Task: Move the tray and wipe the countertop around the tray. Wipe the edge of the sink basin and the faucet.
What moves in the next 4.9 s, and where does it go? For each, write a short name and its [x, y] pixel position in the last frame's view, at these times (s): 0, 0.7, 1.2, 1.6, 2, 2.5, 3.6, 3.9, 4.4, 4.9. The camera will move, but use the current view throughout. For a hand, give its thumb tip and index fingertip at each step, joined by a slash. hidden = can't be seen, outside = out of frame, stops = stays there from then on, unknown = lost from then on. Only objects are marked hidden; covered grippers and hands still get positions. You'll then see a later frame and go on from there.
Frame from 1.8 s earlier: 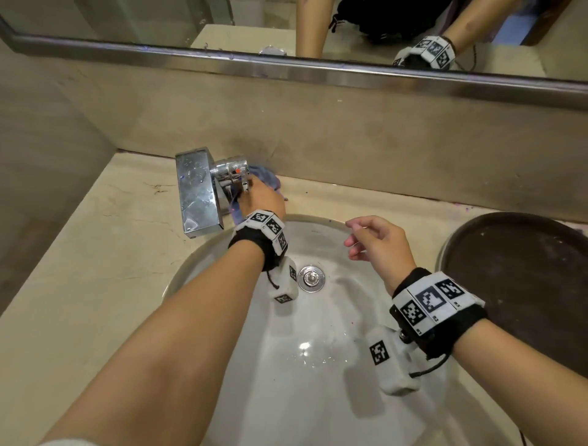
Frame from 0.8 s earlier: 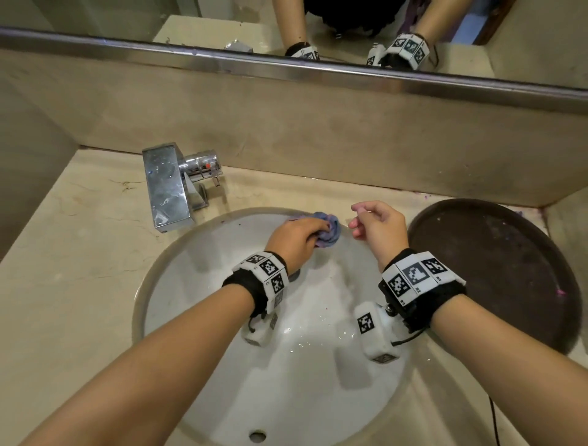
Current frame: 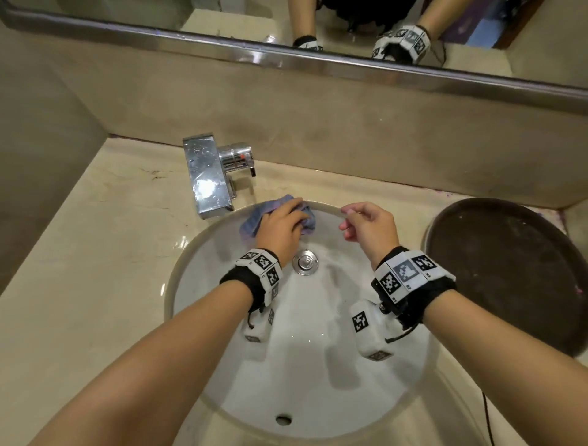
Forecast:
blue-purple towel: [269, 212] [398, 222] [413, 255] [458, 237] [544, 217] [561, 247] [492, 226] [431, 215] [401, 207] [362, 223]
round dark brown tray: [507, 272] [507, 278] [507, 330] [519, 357] stops
left hand: [295, 223]/[303, 219] [401, 223]/[406, 217] [411, 257]/[411, 255] [455, 230]/[462, 227] [539, 204]/[557, 199] [482, 199]/[485, 199] [395, 185]/[402, 180] [378, 182]/[386, 176] [342, 189]/[349, 182] [305, 187]/[312, 179]
right hand: [350, 212]/[341, 211] [554, 348]/outside [568, 421]/outside outside [566, 221]/[550, 205] [560, 255]/[574, 265] [517, 212]/[513, 207] [454, 203]/[452, 192] [406, 208]/[401, 187] [380, 202]/[366, 197]

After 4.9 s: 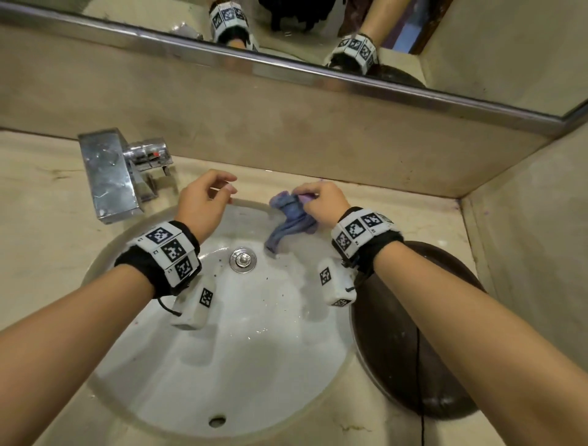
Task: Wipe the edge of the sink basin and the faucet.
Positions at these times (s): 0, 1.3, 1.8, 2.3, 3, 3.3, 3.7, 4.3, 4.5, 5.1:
blue-purple towel: [290, 218] [319, 182] [298, 180] [301, 193] [266, 204] [324, 196] [451, 209] [455, 214] [456, 215] [460, 220]
round dark brown tray: [413, 333] [413, 333] [413, 333] [413, 333] [413, 333] [413, 333] [413, 333] [426, 327] [425, 327] [375, 251]
left hand: [229, 185]/[236, 176] [237, 188]/[246, 180] [225, 186]/[235, 179] [216, 191]/[226, 185] [230, 194]/[240, 189] [271, 185]/[282, 180] [351, 190]/[362, 189] [379, 257]/[375, 248] [370, 264]/[366, 259] [314, 215]/[310, 212]
right hand: [305, 197]/[292, 193] [294, 191]/[287, 180] [293, 192]/[294, 186] [261, 212]/[255, 218] [259, 221]/[255, 217] [328, 210]/[319, 206] [458, 207]/[444, 213] [461, 227]/[464, 218] [470, 257]/[472, 258] [461, 218]/[461, 205]

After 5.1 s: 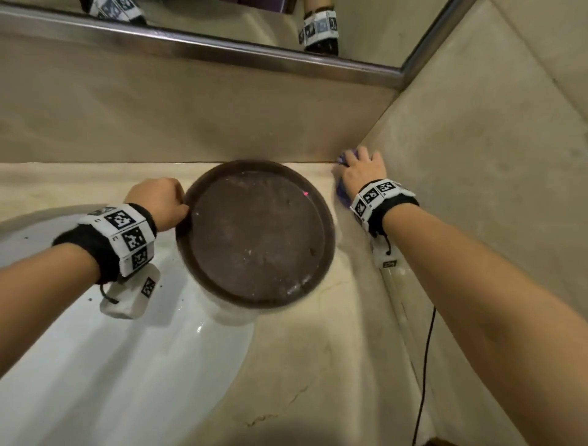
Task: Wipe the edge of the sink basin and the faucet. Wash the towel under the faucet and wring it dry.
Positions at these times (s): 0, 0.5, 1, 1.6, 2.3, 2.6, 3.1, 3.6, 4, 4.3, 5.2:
blue-purple towel: [343, 183] [350, 226] [358, 273] [346, 188] [365, 251] [370, 295] [315, 326] [329, 326] [292, 331] [263, 332] [158, 386]
round dark brown tray: [255, 234] [256, 228] [255, 232] [258, 233] [267, 231] [296, 231] [301, 230] [301, 228] [299, 221] stops
left hand: [187, 206]/[183, 204] [186, 205]/[187, 204] [196, 214]/[183, 201] [187, 225]/[186, 205] [194, 239]/[193, 221] [228, 246]/[225, 221] [241, 247]/[229, 229] [235, 229]/[235, 236] [201, 225]/[200, 234] [159, 241]/[164, 246] [93, 281]/[99, 285]
right hand: [342, 182]/[342, 168] [348, 221]/[352, 212] [362, 283]/[356, 247] [367, 187]/[369, 182] [364, 267]/[360, 258] [376, 316]/[375, 290] [327, 345]/[318, 315] [348, 336]/[346, 309] [297, 345]/[296, 320] [287, 321]/[278, 302] [172, 348]/[159, 339]

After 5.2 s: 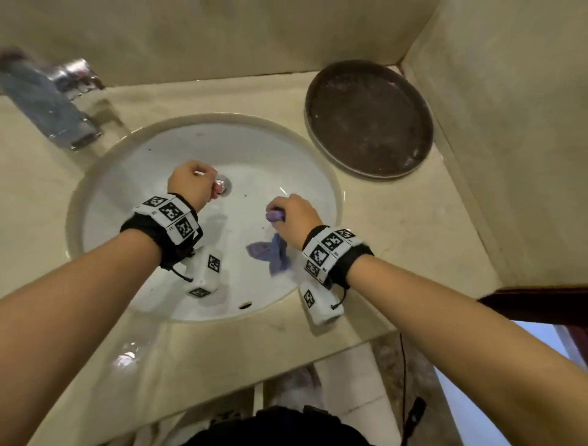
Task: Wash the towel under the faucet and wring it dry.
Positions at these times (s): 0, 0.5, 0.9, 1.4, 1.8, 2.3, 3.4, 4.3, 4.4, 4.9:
blue-purple towel: [273, 246] [191, 155] [111, 170] [100, 168] [106, 172] [124, 176] [133, 182] [115, 168] [113, 166] [119, 175]
left hand: [210, 173]/[216, 174] [190, 184]/[195, 173] [120, 184]/[110, 184] [104, 172]/[99, 173] [113, 173]/[113, 179] [81, 176]/[94, 177] [116, 181]/[103, 153] [136, 192]/[119, 161] [126, 194]/[112, 165] [121, 190]/[126, 181]
right hand: [279, 217]/[267, 214] [181, 135]/[174, 122] [111, 104]/[83, 89] [99, 90]/[91, 85] [103, 100]/[113, 96] [131, 156]/[130, 159] [126, 153]/[154, 167] [115, 151]/[122, 145] [120, 157]/[109, 126] [127, 181]/[124, 174]

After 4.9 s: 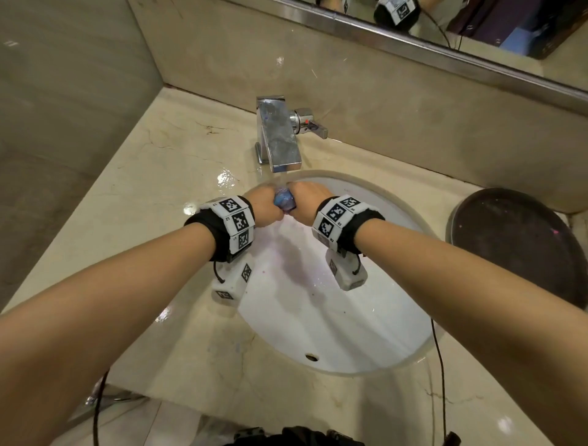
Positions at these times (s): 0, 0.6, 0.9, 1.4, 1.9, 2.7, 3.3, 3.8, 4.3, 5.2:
blue-purple towel: [284, 200] [288, 192] [285, 194] [294, 205] [290, 203] [294, 211] [288, 200] [291, 204] [287, 203] [289, 209]
left hand: [280, 211]/[287, 206] [286, 210]/[279, 187] [283, 209]/[276, 187] [284, 194]/[284, 191] [272, 179]/[273, 191] [275, 189]/[278, 188] [287, 178]/[302, 176] [288, 180]/[303, 182] [277, 182]/[288, 190] [263, 171]/[271, 182]
right hand: [287, 206]/[286, 199] [288, 204]/[289, 186] [290, 198]/[294, 186] [292, 170]/[289, 199] [295, 193]/[298, 199] [307, 185]/[304, 189] [302, 177]/[289, 183] [294, 178]/[287, 183] [295, 180]/[285, 190] [303, 181]/[303, 189]

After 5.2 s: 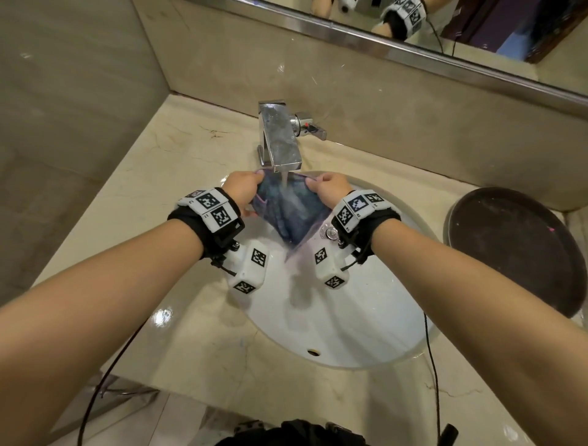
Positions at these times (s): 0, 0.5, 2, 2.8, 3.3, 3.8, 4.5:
blue-purple towel: [290, 208] [278, 210] [282, 212] [292, 216] [283, 214] [282, 209] [277, 210]
left hand: [265, 171]/[272, 182] [253, 199]/[263, 192] [275, 179]/[290, 175] [275, 176]/[297, 179] [275, 197]/[276, 177] [277, 193]/[281, 180] [265, 170]/[270, 168]
right hand: [303, 181]/[304, 189] [298, 183]/[297, 189] [279, 193]/[276, 188] [300, 188]/[297, 182] [298, 192]/[286, 194] [286, 188]/[287, 185] [296, 239]/[296, 234]

